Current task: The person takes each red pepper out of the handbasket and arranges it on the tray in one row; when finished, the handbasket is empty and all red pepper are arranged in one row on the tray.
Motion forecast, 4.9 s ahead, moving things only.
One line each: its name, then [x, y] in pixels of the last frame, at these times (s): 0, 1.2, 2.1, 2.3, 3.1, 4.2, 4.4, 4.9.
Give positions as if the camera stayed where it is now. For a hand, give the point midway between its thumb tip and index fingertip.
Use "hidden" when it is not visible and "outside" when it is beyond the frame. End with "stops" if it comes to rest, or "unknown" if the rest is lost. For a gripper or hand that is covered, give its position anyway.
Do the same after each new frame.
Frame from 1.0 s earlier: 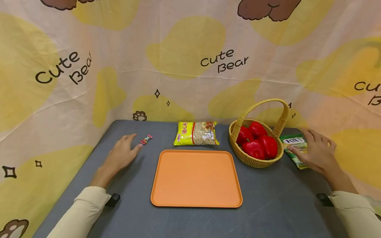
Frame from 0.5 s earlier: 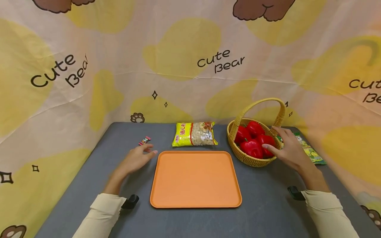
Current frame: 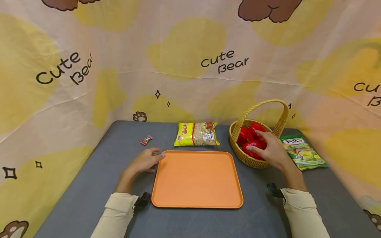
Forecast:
red bell pepper: [252, 150] [253, 148] [259, 144] [256, 141] [218, 146] [185, 151] [182, 152] [177, 155]
right hand: [250, 139] [248, 147] [260, 138] [258, 137] [219, 145] [185, 150] [182, 151] [177, 155]

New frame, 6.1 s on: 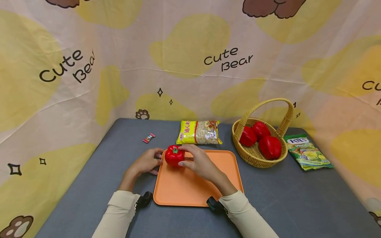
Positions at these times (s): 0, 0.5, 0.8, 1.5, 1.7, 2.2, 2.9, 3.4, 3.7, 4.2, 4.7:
right hand: [176, 157] [175, 157] [175, 158] [190, 145] [202, 139] [228, 131] [254, 131] [259, 134] [259, 136] [258, 138] [257, 139]

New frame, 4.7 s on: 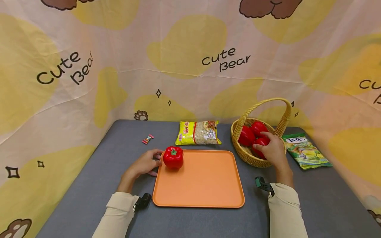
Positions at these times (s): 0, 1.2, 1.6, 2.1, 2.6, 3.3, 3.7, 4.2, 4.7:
red bell pepper: [262, 147] [271, 135] [256, 130] [230, 130] [206, 140] [197, 151] [196, 154] stops
right hand: [256, 139] [268, 124] [259, 121] [232, 127] [207, 138] [197, 149] [195, 152] [194, 152] [192, 154]

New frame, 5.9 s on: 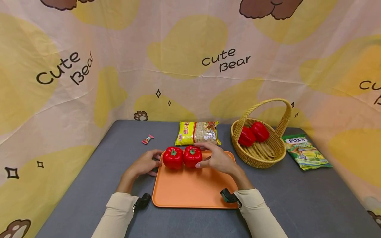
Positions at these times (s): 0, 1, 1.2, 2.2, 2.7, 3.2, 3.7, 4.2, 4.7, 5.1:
red bell pepper: [246, 137] [246, 137] [246, 137] [246, 136] [247, 137] [247, 140] [247, 141] [249, 142] [254, 140] [254, 140]
right hand: [193, 154] [225, 143] [234, 141] [244, 128] [239, 130] [238, 134] [239, 137] [246, 137] [253, 138] [255, 141]

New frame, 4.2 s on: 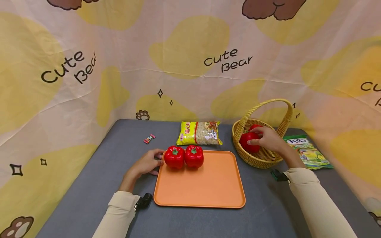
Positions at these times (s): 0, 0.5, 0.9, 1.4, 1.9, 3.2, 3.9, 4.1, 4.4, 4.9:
red bell pepper: [250, 142] [255, 140] [255, 139] [242, 142] [224, 147] [216, 157] stops
right hand: [248, 137] [254, 138] [257, 141] [243, 143] [227, 150] [219, 158] stops

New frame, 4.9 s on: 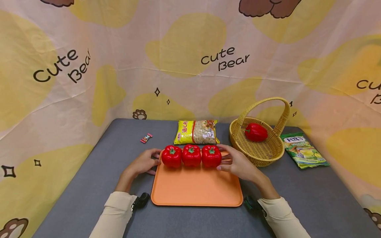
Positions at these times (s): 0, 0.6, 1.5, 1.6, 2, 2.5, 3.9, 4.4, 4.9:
right hand: [214, 158] [216, 156] [241, 137] [244, 134] [249, 127] [247, 125] [250, 131] [251, 130] [252, 135]

